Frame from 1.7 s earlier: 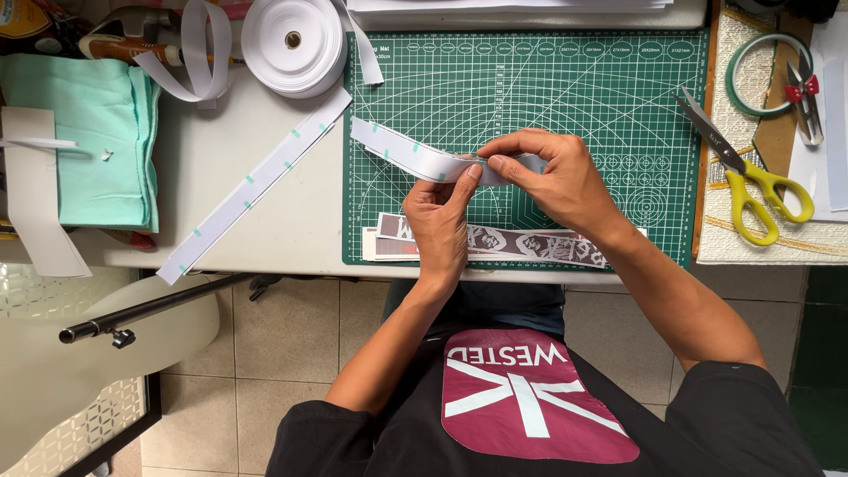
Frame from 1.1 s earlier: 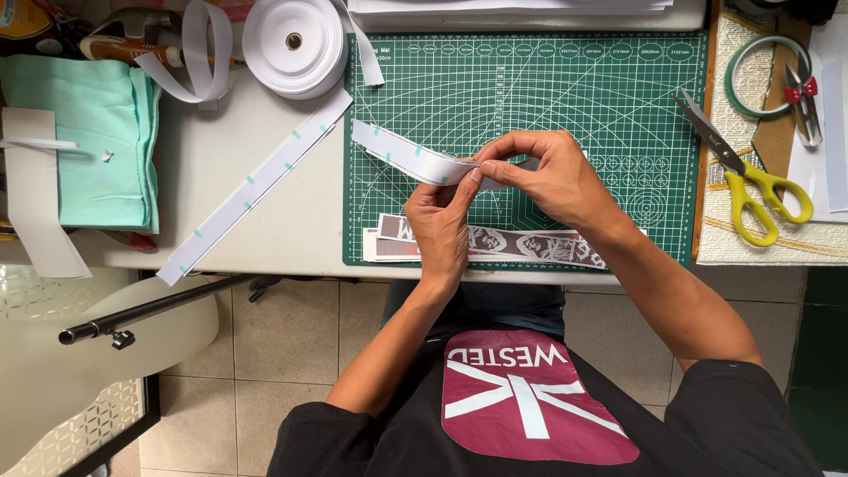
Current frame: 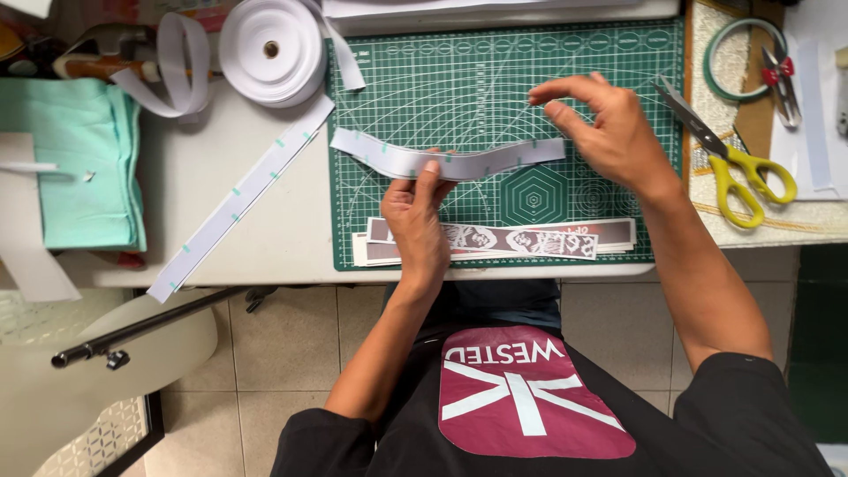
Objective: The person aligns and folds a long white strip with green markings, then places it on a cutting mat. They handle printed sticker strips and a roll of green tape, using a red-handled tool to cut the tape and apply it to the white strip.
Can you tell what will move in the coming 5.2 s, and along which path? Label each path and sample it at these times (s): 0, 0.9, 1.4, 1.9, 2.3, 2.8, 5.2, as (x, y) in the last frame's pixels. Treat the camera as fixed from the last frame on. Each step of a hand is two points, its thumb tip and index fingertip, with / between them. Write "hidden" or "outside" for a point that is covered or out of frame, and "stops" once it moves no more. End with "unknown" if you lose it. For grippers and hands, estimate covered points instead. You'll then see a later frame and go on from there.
white strip with green tape marks: (448, 166) (452, 159) (471, 133) (268, 187) (237, 188) (233, 196) (240, 206)
left hand: (430, 164)/(437, 151) (415, 158)/(423, 144) (356, 149)/(379, 128) (180, 251)/(198, 245) (147, 272)/(152, 272) (129, 295)/(92, 299) outside
right hand: (546, 110)/(535, 101) (545, 171)/(528, 133) (607, 127)/(599, 91) (374, 107)/(363, 84) (299, 113)/(277, 88) (307, 102)/(290, 82) (382, 383)/(388, 407)

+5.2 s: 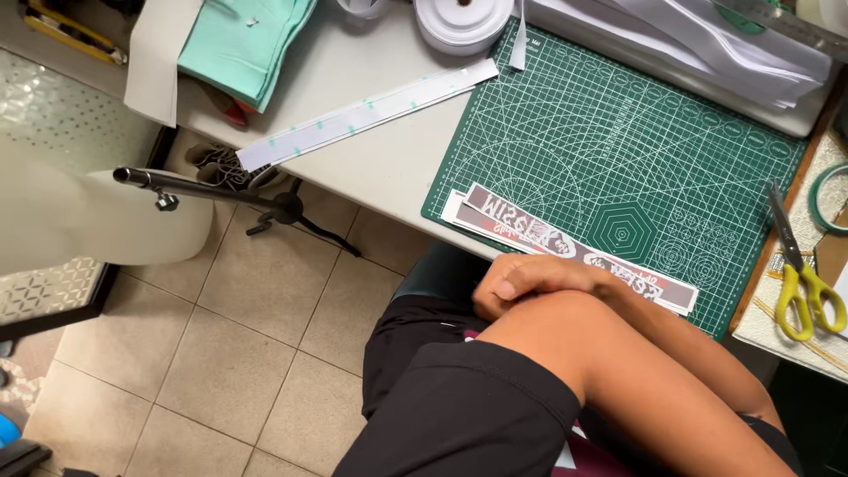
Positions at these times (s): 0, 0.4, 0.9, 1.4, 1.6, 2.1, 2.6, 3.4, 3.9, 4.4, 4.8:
left hand: outside outside outside outside outside (803, 392)/(721, 330) (705, 368)/(780, 356) outside outside outside outside
right hand: (511, 294)/(480, 328) (513, 327)/(519, 349) (527, 317)/(519, 337) (535, 298)/(519, 321) (521, 218)/(533, 230) (585, 121)/(608, 124) (593, 128)/(613, 131) (571, 135)/(597, 146) unknown

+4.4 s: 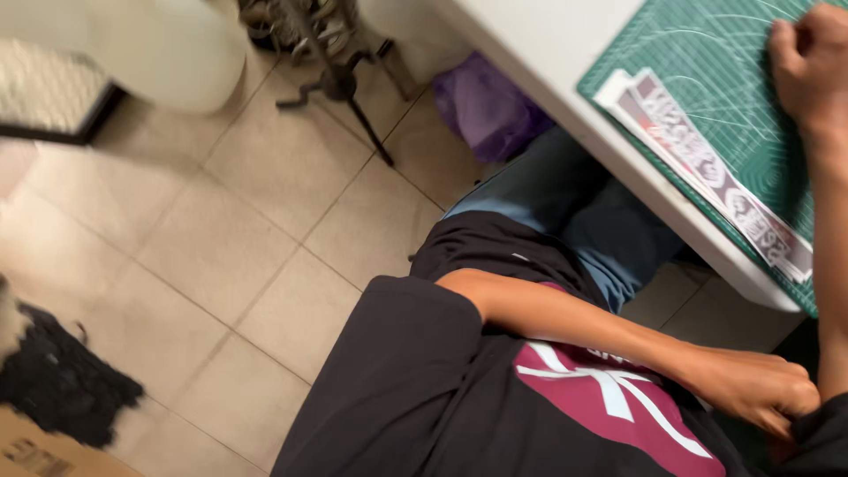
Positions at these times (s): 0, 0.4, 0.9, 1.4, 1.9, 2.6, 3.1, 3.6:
left hand: (815, 464)/(813, 450) outside outside/(769, 476) (750, 417)/(723, 409) (660, 314)/(647, 309) (491, 194)/(484, 201) (487, 206)/(480, 211) (490, 196)/(481, 201)
right hand: (766, 5)/(778, 21) (751, 17)/(762, 34) unknown

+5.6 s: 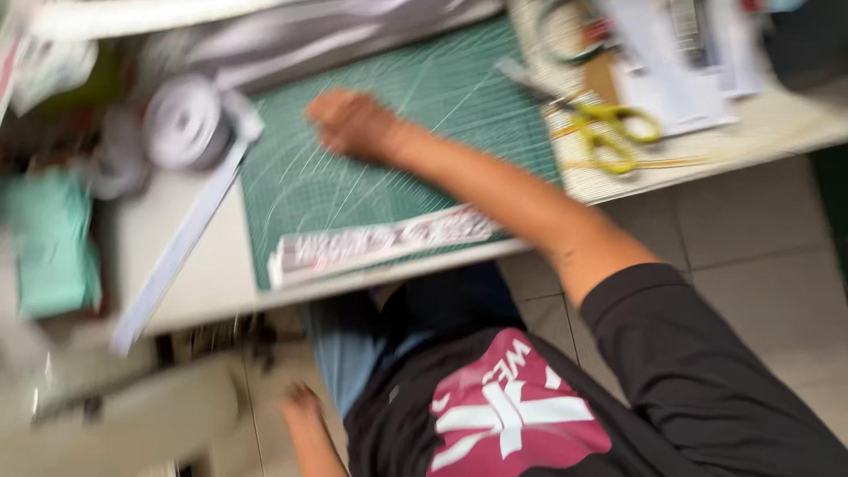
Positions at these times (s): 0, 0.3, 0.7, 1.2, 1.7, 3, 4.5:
left hand: (279, 366)/(289, 364) (221, 296)/(213, 285) (274, 161)/(266, 156) (260, 141)/(243, 128) (237, 139)/(225, 129) (234, 158)/(243, 160) (300, 244)/(284, 215)
right hand: (301, 130)/(293, 113) (318, 136)/(323, 129) (464, 194)/(454, 162) (469, 174)/(457, 137) (470, 174)/(464, 149) (424, 210)/(431, 166) (435, 219)/(433, 187)

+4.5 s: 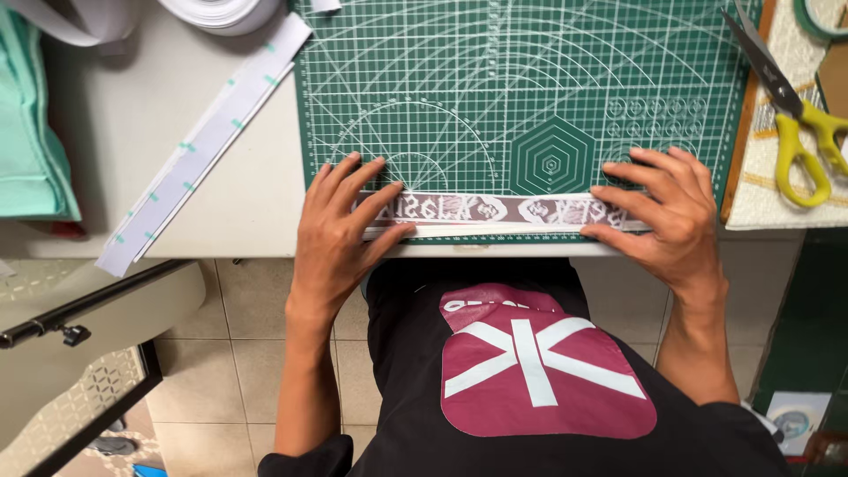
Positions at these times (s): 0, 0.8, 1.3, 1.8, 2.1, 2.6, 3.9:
printed paper strip with white lettering and faces: (494, 208) (492, 223) (519, 115) (510, 82) (508, 75) (502, 71) (509, 52)
left hand: (410, 224)/(396, 183) (397, 215)/(393, 208) (409, 118)/(397, 83) (451, 174)/(408, 110) (448, 162)/(412, 100) (432, 164)/(400, 80) (409, 158)/(374, 79)
right hand: (583, 227)/(598, 191) (593, 222)/(602, 186) (632, 140)/(653, 125) (610, 155)/(650, 93) (583, 156)/(628, 87) (610, 147)/(646, 79) (616, 142)/(648, 71)

